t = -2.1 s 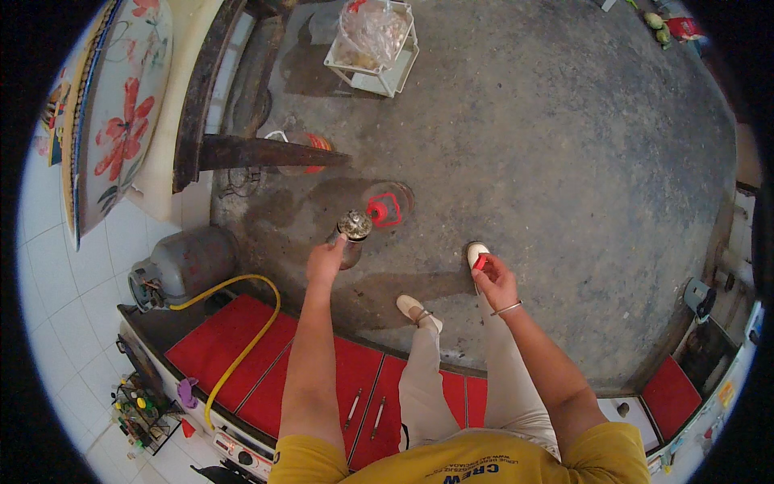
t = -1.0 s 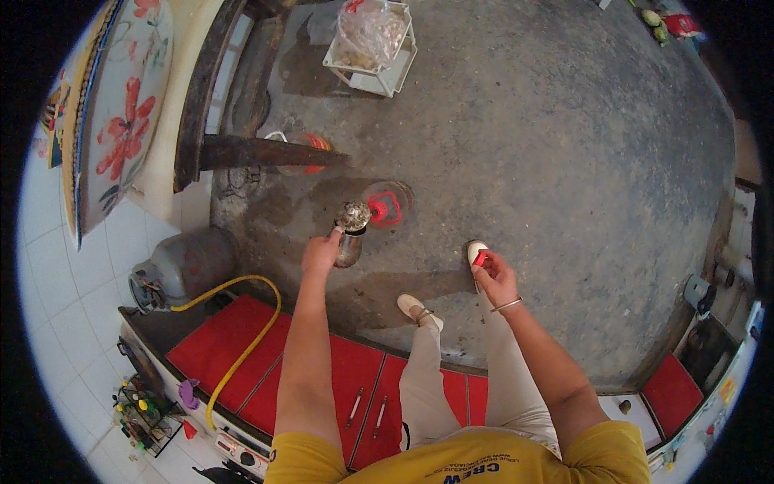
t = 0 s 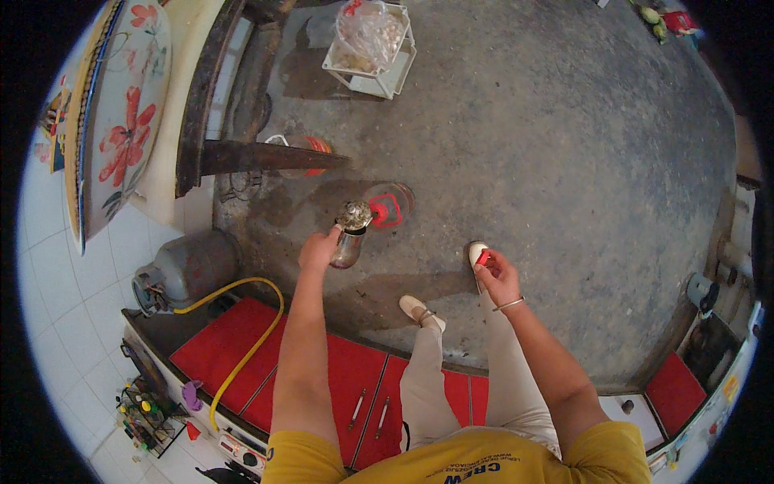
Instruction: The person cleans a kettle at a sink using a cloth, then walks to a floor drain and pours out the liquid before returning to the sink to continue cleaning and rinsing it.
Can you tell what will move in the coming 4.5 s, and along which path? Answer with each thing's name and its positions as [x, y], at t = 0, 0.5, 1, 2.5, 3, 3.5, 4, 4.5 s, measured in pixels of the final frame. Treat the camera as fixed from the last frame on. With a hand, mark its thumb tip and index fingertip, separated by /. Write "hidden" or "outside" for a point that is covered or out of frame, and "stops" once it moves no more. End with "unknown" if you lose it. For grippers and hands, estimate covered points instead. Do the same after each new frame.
left hand: [338, 227]/[332, 249] [336, 225]/[330, 247] [335, 223]/[326, 243] [334, 224]/[327, 244] [336, 222]/[325, 239] [340, 220]/[325, 235] stops

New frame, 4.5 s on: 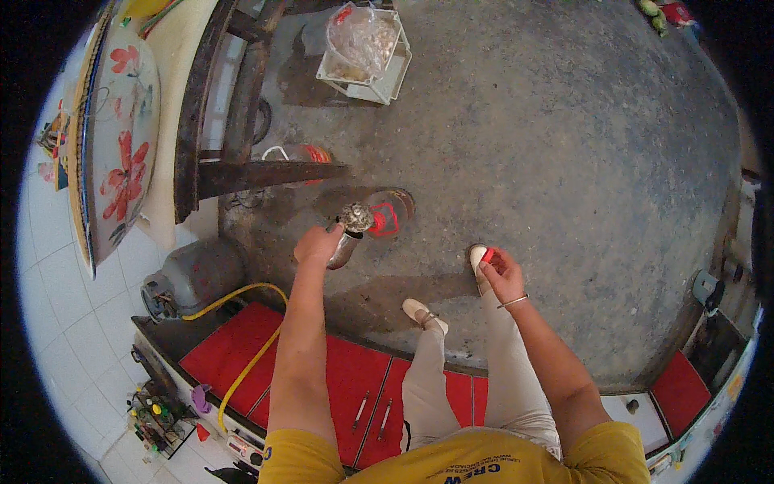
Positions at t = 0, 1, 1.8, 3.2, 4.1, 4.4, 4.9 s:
red bottle cap: [487, 255] [492, 258] [494, 257] [493, 260] [504, 255] [506, 253] [473, 244]
left hand: [339, 227]/[323, 237] [343, 226]/[326, 235] [344, 225]/[325, 235] [341, 227]/[322, 237] [347, 225]/[327, 233] [345, 224]/[327, 235] [340, 253]/[336, 266]
right hand: [482, 265]/[488, 249] [486, 268]/[493, 253] [488, 268]/[494, 251] [487, 270]/[493, 254] [498, 265]/[504, 250] [501, 263]/[506, 247] [467, 254]/[472, 239]

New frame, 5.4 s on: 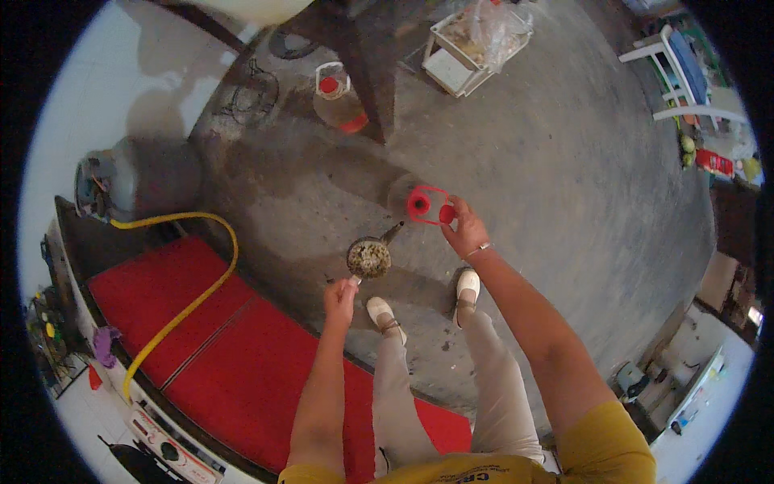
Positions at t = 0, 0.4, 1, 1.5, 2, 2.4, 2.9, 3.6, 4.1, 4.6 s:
steel oil kettle with hinged lid: [369, 258] [374, 269] [368, 268] [369, 268] [368, 275] [293, 269] [242, 206] [260, 175] [213, 187] [124, 263]
red bottle cap: [446, 214] [423, 198] [434, 199] [432, 200] [424, 201] [392, 172] [324, 133] [326, 79] [286, 56] [286, 56]
clear plastic oil jug with red handle: [414, 198] [414, 198] [414, 198] [418, 198] [417, 197] [397, 195] [332, 142] [320, 88] [282, 68] [282, 68]
left hand: [352, 280]/[356, 289] [360, 294]/[365, 301] [355, 293]/[361, 301] [358, 294]/[364, 304] [357, 306]/[363, 314] [286, 309]/[297, 320] [236, 245]/[250, 255] [255, 200]/[264, 207] [207, 213]/[220, 220] [128, 311]/[144, 306]
right hand: [444, 225]/[451, 202] [430, 207]/[425, 192] [439, 207]/[436, 195] [451, 197]/[464, 191] [439, 201]/[442, 202] [412, 151]/[411, 167] [336, 131]/[339, 134] [340, 72]/[342, 74] [265, 89]/[270, 81] [146, 157]/[151, 147]

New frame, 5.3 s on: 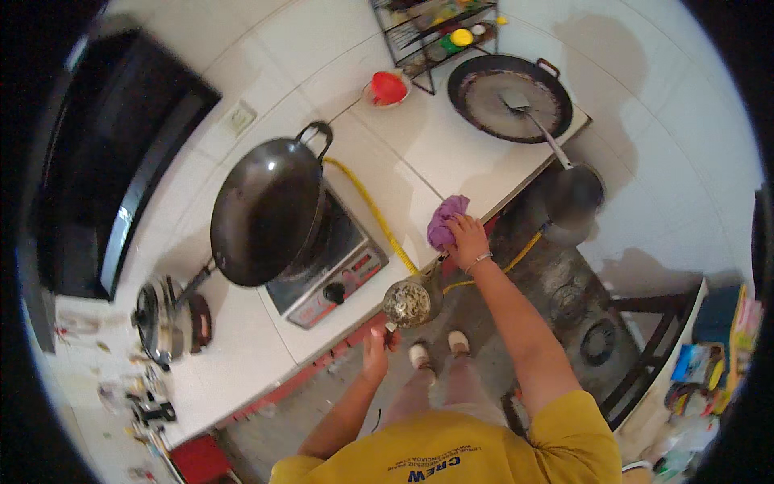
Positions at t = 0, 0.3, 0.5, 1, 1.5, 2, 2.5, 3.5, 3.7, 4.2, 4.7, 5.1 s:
steel oil kettle with hinged lid: [408, 302] [374, 339] [322, 380] [271, 448] [255, 465] [247, 471] outside outside outside outside outside outside
purple cloth: [445, 224] [456, 282] [409, 332] [268, 420] [231, 419] [221, 437] [202, 463] [185, 467] stops
left hand: [371, 328]/[395, 327] [349, 368]/[370, 370] [312, 409]/[332, 410] [288, 465]/[291, 463] [274, 479]/[268, 479] [259, 481]/[258, 482] outside outside outside outside outside outside
right hand: [449, 249]/[448, 222] [460, 295]/[467, 277] [415, 341]/[418, 325] [265, 410]/[264, 402] [227, 414]/[228, 410] [216, 433]/[218, 430] [197, 459]/[198, 458] [184, 468]/[180, 463] [191, 464]/[187, 461] [203, 483]/[202, 482] [222, 482]/[223, 482] [217, 476]/[217, 475]

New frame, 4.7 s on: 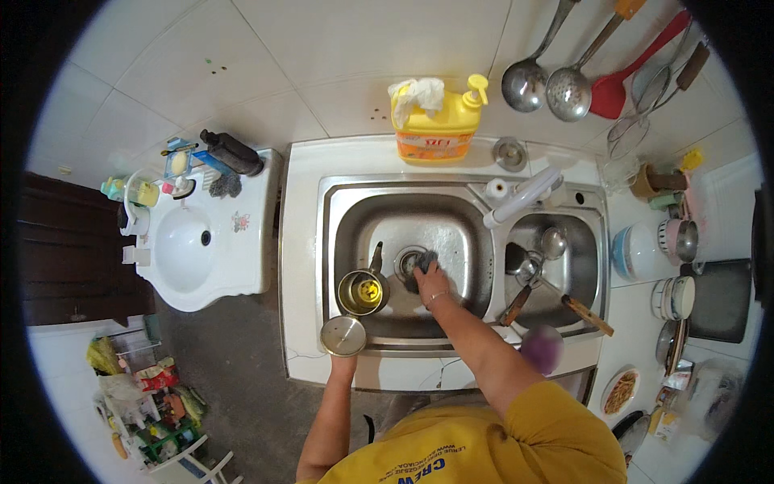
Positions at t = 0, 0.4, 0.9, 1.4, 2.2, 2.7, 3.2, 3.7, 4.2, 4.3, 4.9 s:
steel oil kettle with hinged lid: [363, 292] [373, 285] [381, 272] [376, 277] [414, 276] [422, 283] [437, 282] [448, 278] [440, 290] [436, 293] [436, 295]
gray steel wool scrubber: [424, 263] [460, 251] [469, 240] [436, 289] [498, 228] [533, 266] [561, 342] [567, 342] [567, 348] [567, 349] [567, 356]
left hand: [356, 334]/[353, 325] [361, 324]/[358, 317] [371, 313]/[370, 304] [368, 317]/[364, 305] [394, 313]/[393, 306] [404, 324]/[403, 312] [414, 329]/[415, 311] [427, 323]/[424, 306] [415, 326]/[422, 317] [415, 330]/[419, 318] [413, 336]/[408, 316]
right hand: [423, 282]/[420, 270] [446, 263]/[446, 254] [476, 249]/[477, 235] [448, 294]/[447, 277] [503, 245]/[493, 225] [535, 277]/[528, 255] [561, 353]/[568, 329] [568, 352]/[581, 334] [547, 331]/[553, 315] [541, 331]/[546, 316] [529, 336]/[531, 324]

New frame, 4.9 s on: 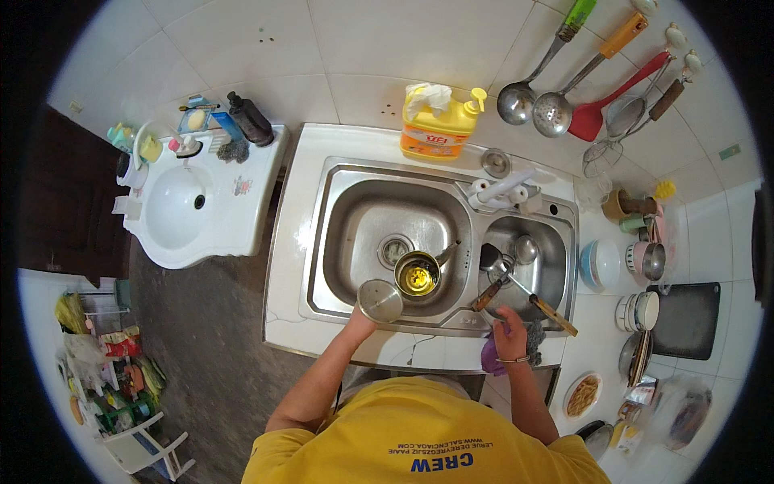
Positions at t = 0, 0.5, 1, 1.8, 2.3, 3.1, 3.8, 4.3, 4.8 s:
steel oil kettle with hinged lid: [417, 275] [421, 274] [406, 265] [434, 159] [467, 146] [458, 148] [459, 149] [420, 189] [402, 226]
left hand: [392, 310]/[389, 291] [391, 312]/[394, 294] [384, 306]/[384, 288] [405, 186]/[410, 190] [439, 160]/[444, 171] [434, 160]/[438, 174] [437, 160]/[442, 172] [388, 217]/[395, 213] [377, 260]/[383, 253]
right hand: [498, 323]/[501, 312] [497, 322]/[499, 311] [529, 264]/[527, 254] [469, 104]/[471, 101] [463, 96]/[466, 103] [456, 97]/[461, 110] [452, 98]/[456, 108] [540, 198]/[531, 198] [464, 191]/[471, 188]

